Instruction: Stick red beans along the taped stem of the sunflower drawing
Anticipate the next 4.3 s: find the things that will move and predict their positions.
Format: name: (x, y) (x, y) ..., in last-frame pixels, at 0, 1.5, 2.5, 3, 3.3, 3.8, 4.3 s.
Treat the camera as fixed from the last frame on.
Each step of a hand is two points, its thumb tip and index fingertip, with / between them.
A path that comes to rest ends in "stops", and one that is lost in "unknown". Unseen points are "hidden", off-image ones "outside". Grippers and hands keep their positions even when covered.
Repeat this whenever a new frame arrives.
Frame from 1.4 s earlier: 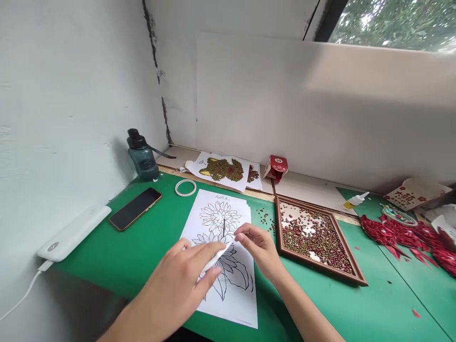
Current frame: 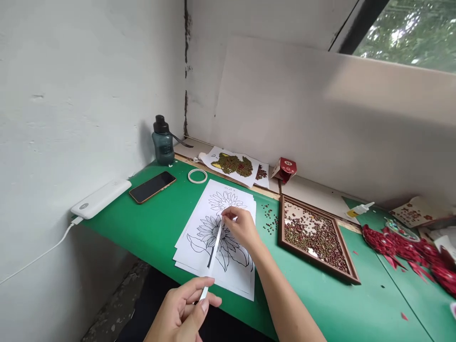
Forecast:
white tape roll: (202, 297) (200, 319) (193, 307) (192, 308) (192, 306) stops
left hand: (208, 293)/(211, 281) (208, 321)/(215, 282) (203, 308)/(205, 277) (201, 305)/(202, 277) (200, 305)/(202, 278) (199, 304)/(205, 278) (202, 306)/(206, 280)
right hand: (226, 219)/(220, 218) (229, 218)/(223, 215) (227, 219)/(221, 220) (227, 219)/(220, 218) (226, 218)/(222, 217) (221, 220)/(220, 219) (205, 252)/(211, 221)

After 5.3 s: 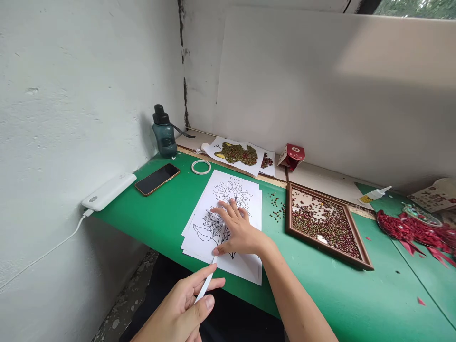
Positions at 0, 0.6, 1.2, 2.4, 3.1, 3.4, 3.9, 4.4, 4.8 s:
white tape roll: (203, 289) (203, 291) (203, 293) (206, 292) (211, 291) (215, 291) (218, 306) stops
left hand: (211, 288)/(216, 263) (211, 290)/(215, 265) (211, 294)/(215, 266) (212, 295)/(214, 265) (218, 293)/(217, 272) (220, 296)/(218, 272) (223, 296)/(220, 270) (208, 268)/(216, 265) (206, 267)/(220, 260)
right hand: (214, 256)/(211, 212) (219, 235)/(216, 204) (224, 221)/(219, 203) (228, 266)/(217, 263) (225, 267)/(217, 266) (224, 269)/(216, 271) (225, 266)/(218, 270) stops

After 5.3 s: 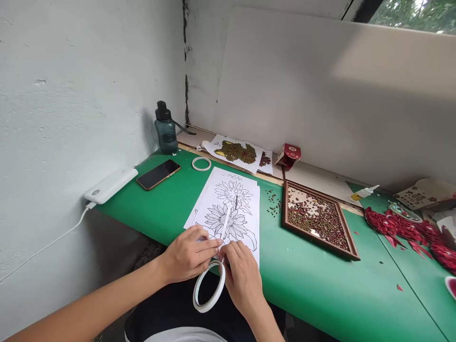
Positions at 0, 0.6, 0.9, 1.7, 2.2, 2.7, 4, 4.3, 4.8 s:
white tape roll: (209, 286) (222, 294) (220, 291) (227, 298) (220, 292) (206, 309) (203, 160) stops
left hand: (210, 254)/(225, 251) (209, 255)/(222, 250) (201, 273)/(213, 265) unknown
right hand: (225, 255)/(222, 261) (231, 260)/(225, 266) (229, 261)/(223, 265) (240, 277)/(234, 274) (239, 280)/(232, 279) (233, 298)/(225, 286) (269, 232)/(261, 228) (272, 230)/(264, 230) (271, 232)/(263, 231)

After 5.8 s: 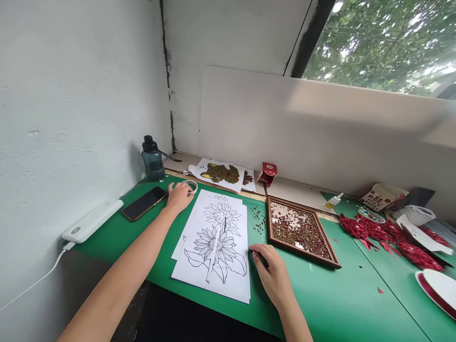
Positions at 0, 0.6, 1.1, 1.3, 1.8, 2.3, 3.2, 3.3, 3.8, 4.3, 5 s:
left hand: (193, 192)/(192, 195) (202, 197)/(205, 197) (216, 231)/(219, 235) (217, 229)/(218, 234) (221, 238)/(227, 219) (222, 240)/(227, 223) (220, 229)/(225, 222) (219, 226)/(225, 222) (221, 231)/(225, 221) (222, 233)/(224, 220) (219, 228)/(224, 220)

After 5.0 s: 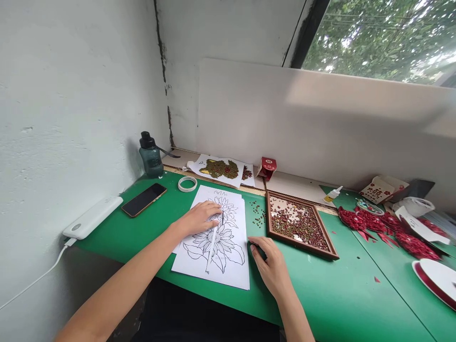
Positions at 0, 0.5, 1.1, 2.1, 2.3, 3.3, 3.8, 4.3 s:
left hand: (219, 222)/(224, 214) (219, 220)/(224, 214) (220, 222)/(224, 215) (221, 231)/(226, 210) (220, 231)/(223, 216) (218, 226)/(216, 222) (218, 226)/(217, 222) (203, 201)/(203, 194)

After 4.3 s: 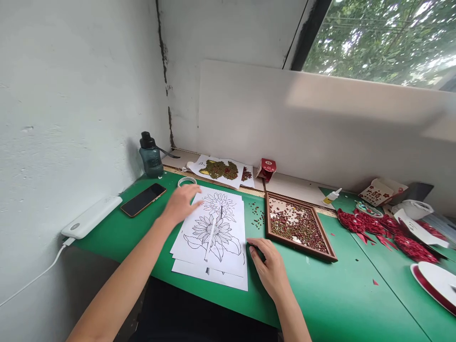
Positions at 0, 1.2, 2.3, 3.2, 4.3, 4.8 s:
smartphone in orange case: (143, 199) (153, 206) (177, 213) (153, 200) (147, 199) (151, 199)
left hand: (202, 202)/(202, 195) (164, 196)/(156, 188) (168, 192)/(173, 191) (168, 181)/(162, 183) (181, 198)/(179, 185) (214, 222)/(219, 220)

